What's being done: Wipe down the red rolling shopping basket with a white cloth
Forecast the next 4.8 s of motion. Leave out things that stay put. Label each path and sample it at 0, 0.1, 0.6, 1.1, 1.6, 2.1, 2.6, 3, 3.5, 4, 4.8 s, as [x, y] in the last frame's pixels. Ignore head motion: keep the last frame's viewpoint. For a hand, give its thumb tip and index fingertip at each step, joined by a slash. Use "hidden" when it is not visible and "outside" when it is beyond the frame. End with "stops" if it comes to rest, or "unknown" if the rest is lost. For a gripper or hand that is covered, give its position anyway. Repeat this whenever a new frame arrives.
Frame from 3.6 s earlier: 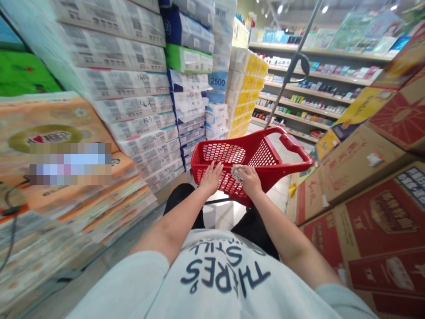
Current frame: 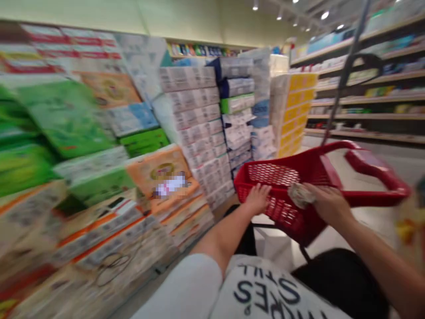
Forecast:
red rolling shopping basket: [302, 189] [295, 189] [288, 182] [288, 182] [286, 181] [281, 184] [278, 181] stops
crumpled white cloth: [300, 195] [300, 193] [303, 189] [303, 191] [298, 188] [293, 196] [290, 191] [288, 198] [283, 202] [284, 197] [284, 201]
left hand: [271, 202]/[271, 190] [273, 200]/[273, 186] [301, 193]/[304, 177] [291, 194]/[296, 182] [289, 189]/[294, 183] [277, 197]/[285, 185] [276, 192]/[283, 178] [276, 203]/[281, 185] [278, 201]/[281, 195] stops
right hand: [308, 191]/[304, 185] [318, 195]/[309, 189] [308, 191]/[299, 184] [327, 191]/[332, 188] [338, 192]/[338, 185] [326, 191]/[329, 191] [316, 189]/[321, 183] [308, 191]/[315, 186] [308, 189]/[312, 184] stops

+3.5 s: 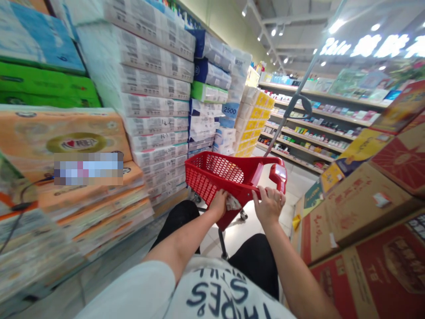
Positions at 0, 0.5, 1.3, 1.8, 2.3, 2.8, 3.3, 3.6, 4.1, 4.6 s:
red rolling shopping basket: [232, 181] [232, 181] [233, 182] [233, 183] [233, 182] [234, 180] [234, 180] [235, 179] [240, 178] [249, 178]
crumpled white cloth: [232, 202] [234, 197] [232, 201] [230, 202] [230, 199] [234, 199] [231, 193] [231, 193] [241, 184] [251, 190]
left hand: [227, 201]/[231, 195] [227, 197]/[231, 194] [227, 198]/[231, 196] [225, 198]/[230, 196] [224, 196]/[229, 194] [228, 198]/[235, 193] [225, 195]/[230, 190] [224, 194]/[228, 188] [239, 183]/[244, 179] [246, 197]/[248, 182]
right hand: [255, 192]/[259, 188] [255, 192]/[259, 188] [255, 192]/[259, 188] [256, 191]/[259, 188] [255, 191]/[259, 187] [255, 191]/[259, 187] [246, 187]/[252, 189] [253, 194]/[253, 189] [248, 187]/[247, 185] [260, 186]/[258, 186]

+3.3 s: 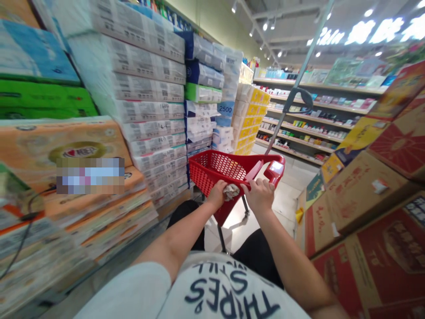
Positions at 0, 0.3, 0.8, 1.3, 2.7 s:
red rolling shopping basket: [232, 177] [233, 176] [238, 175] [247, 174] [242, 174]
crumpled white cloth: [230, 191] [230, 190] [239, 181] [249, 186] [238, 192]
left hand: [224, 192]/[229, 187] [223, 191]/[227, 186] [237, 180]/[242, 176] [245, 193]/[246, 178] [244, 204]/[244, 189]
right hand: [244, 183]/[250, 184] [251, 189]/[250, 184] [246, 183]/[245, 181] [257, 181]/[256, 181] [259, 180]/[257, 179]

